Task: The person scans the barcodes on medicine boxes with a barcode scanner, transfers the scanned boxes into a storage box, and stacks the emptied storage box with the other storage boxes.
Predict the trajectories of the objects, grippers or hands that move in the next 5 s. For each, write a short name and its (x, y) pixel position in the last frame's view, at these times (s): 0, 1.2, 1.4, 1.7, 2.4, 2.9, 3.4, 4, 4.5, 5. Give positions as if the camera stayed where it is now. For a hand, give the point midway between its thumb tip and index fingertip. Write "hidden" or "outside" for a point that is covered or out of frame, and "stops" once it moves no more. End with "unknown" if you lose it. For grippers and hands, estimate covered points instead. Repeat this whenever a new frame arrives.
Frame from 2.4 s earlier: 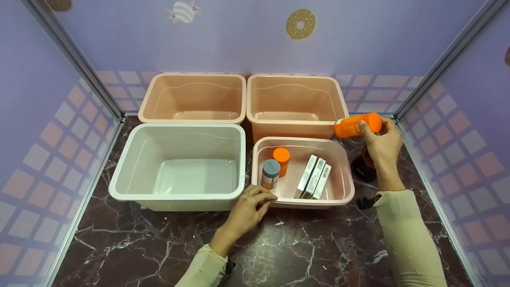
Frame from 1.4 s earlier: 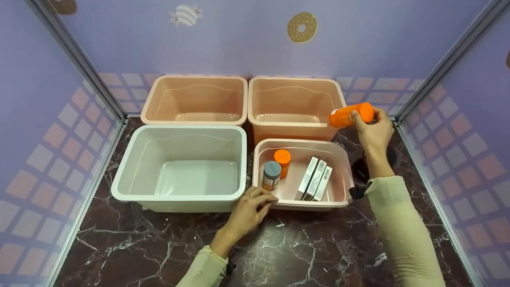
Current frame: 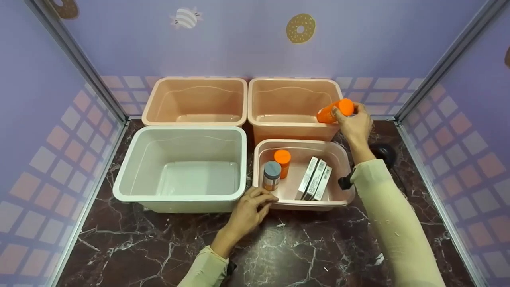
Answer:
orange medicine bottle: (335, 112) (327, 114) (317, 119) stops
right hand: (338, 104) (329, 107) (330, 106) (330, 107) (330, 112) (325, 118) (318, 126) (307, 137) (297, 149) (284, 161)

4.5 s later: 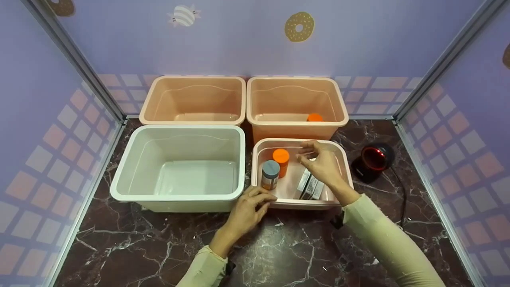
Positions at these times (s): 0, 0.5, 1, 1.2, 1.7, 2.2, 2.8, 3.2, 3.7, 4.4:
right hand: (295, 148) (283, 160) (275, 166) (274, 166) (274, 168) (275, 169) (274, 174) (275, 174) stops

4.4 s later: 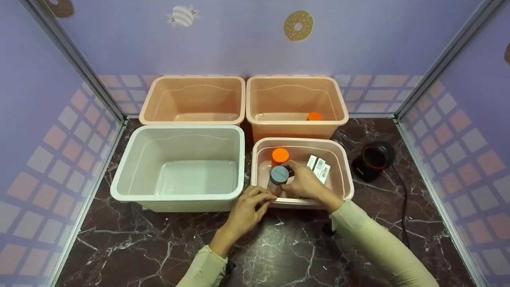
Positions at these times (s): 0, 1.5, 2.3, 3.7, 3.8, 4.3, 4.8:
gray-capped medicine bottle with white label: (278, 179) (294, 167) (308, 163) (344, 154) (346, 154) (357, 153) (366, 154)
right hand: (278, 174) (294, 157) (309, 153) (347, 144) (350, 144) (361, 144) (371, 146)

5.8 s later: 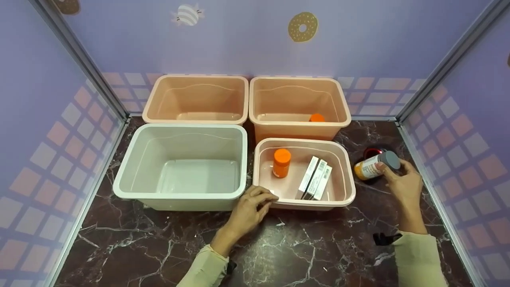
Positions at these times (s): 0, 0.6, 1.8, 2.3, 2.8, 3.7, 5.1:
gray-capped medicine bottle with white label: (375, 166) (376, 170) (374, 175) (372, 175) (373, 175) (373, 176) (367, 178)
right hand: (381, 158) (383, 163) (381, 169) (379, 170) (380, 169) (380, 172) (373, 173)

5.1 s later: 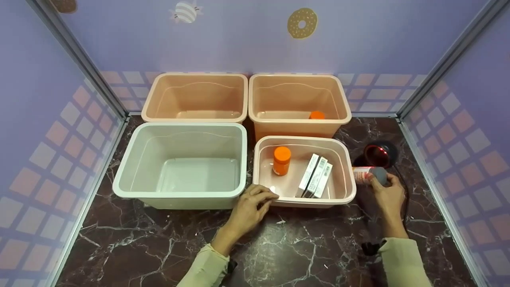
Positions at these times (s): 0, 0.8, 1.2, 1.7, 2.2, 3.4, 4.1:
right hand: (374, 170) (378, 171) (381, 171) (380, 169) (377, 170) (384, 171) (385, 173)

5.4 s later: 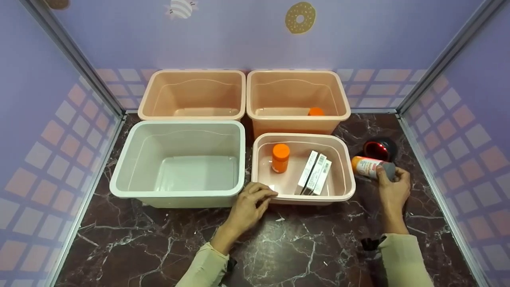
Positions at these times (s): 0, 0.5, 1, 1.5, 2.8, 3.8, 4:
gray-capped medicine bottle with white label: (373, 168) (372, 163) (375, 156) (372, 144) (352, 120) (334, 108) (332, 105)
right hand: (381, 165) (381, 158) (384, 150) (383, 138) (360, 113) (342, 100) (338, 97)

